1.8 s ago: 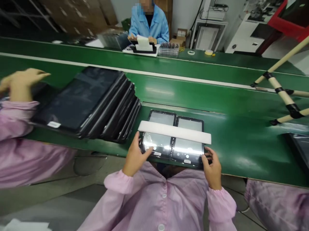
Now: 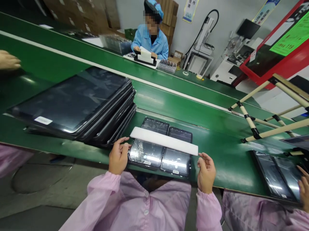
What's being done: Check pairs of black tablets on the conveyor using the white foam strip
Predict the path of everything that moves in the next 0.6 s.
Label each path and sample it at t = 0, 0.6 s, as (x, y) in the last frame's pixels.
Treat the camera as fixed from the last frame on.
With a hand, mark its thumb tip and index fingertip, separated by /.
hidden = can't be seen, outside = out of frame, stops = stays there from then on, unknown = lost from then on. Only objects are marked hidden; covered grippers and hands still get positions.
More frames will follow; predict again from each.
white foam strip: (164, 141) (171, 129)
left hand: (127, 143)/(126, 138) (129, 141)/(133, 140)
right hand: (200, 157)/(201, 154) (182, 146)/(185, 136)

